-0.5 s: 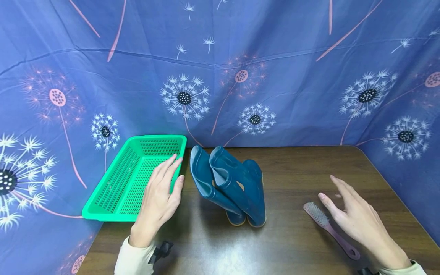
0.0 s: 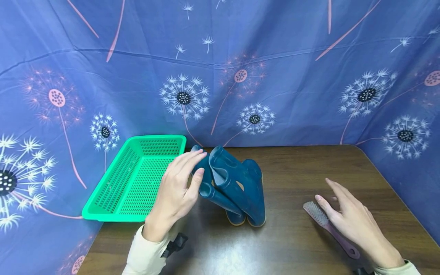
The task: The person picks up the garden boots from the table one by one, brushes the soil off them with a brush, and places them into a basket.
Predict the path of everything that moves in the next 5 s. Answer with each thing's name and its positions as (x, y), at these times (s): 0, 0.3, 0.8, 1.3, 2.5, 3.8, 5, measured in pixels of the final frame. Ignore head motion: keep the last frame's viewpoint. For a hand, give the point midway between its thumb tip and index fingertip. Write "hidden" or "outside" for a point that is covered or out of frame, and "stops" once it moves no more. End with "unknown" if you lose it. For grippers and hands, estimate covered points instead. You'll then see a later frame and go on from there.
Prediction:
teal rubber boot: (241, 188) (241, 188) (243, 187) (239, 189) (237, 194) (244, 190) (310, 181)
teal rubber boot: (216, 196) (216, 196) (216, 196) (222, 206) (216, 214) (224, 208) (190, 201)
pink scrub brush: (329, 228) (329, 228) (329, 228) (329, 228) (329, 226) (327, 228) (340, 230)
left hand: (208, 163) (222, 166) (239, 182) (227, 187) (214, 207) (234, 183) (325, 140)
right hand: (328, 188) (327, 190) (325, 194) (324, 195) (332, 236) (335, 242) (346, 241)

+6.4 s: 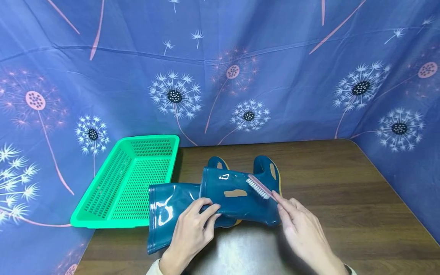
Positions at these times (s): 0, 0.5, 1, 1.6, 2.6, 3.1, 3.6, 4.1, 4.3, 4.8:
pink scrub brush: (272, 196) (244, 196) (235, 200) (248, 201) (238, 202) (256, 195) (236, 201) (255, 199) (248, 194) (237, 206)
right hand: (281, 199) (249, 203) (240, 208) (253, 206) (243, 209) (260, 202) (241, 209) (258, 205) (253, 203) (243, 214)

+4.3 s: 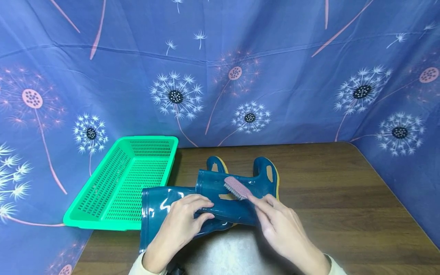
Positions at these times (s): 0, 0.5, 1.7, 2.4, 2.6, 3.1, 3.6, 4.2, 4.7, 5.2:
pink scrub brush: (250, 196) (238, 209) (243, 205) (234, 207) (242, 204) (249, 197) (244, 205) (256, 197) (253, 207) (258, 205)
right hand: (255, 206) (245, 218) (248, 214) (241, 215) (249, 212) (256, 206) (250, 215) (261, 205) (260, 216) (264, 213)

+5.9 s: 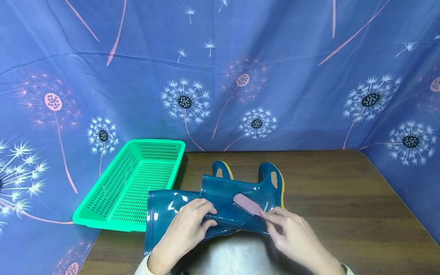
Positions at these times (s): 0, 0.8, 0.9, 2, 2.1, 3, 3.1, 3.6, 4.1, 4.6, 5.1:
pink scrub brush: (261, 212) (257, 211) (260, 210) (270, 214) (279, 213) (286, 214) (296, 215) (277, 212) (311, 212) (282, 214) (314, 207)
right hand: (267, 221) (265, 220) (266, 222) (277, 226) (287, 225) (293, 223) (302, 223) (285, 222) (315, 220) (292, 225) (323, 218)

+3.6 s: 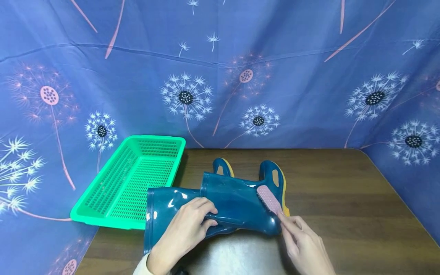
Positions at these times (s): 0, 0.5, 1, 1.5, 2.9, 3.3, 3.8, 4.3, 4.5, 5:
pink scrub brush: (279, 211) (313, 212) (284, 213) (316, 207) (298, 193) (295, 192) (296, 194) (290, 195) (282, 198) (304, 189)
right hand: (287, 222) (317, 220) (294, 225) (325, 218) (309, 201) (307, 201) (308, 201) (303, 203) (294, 205) (313, 194)

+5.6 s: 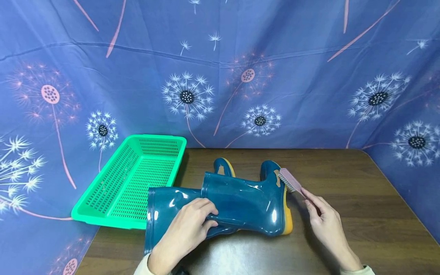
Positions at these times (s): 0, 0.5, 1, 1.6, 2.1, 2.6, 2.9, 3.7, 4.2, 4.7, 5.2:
pink scrub brush: (302, 190) (279, 202) (306, 191) (293, 201) (307, 193) (313, 190) (304, 189) (309, 186) (289, 191) (314, 185) (310, 186)
right hand: (310, 197) (292, 210) (313, 200) (304, 207) (317, 201) (321, 196) (314, 194) (318, 192) (301, 197) (323, 192) (318, 193)

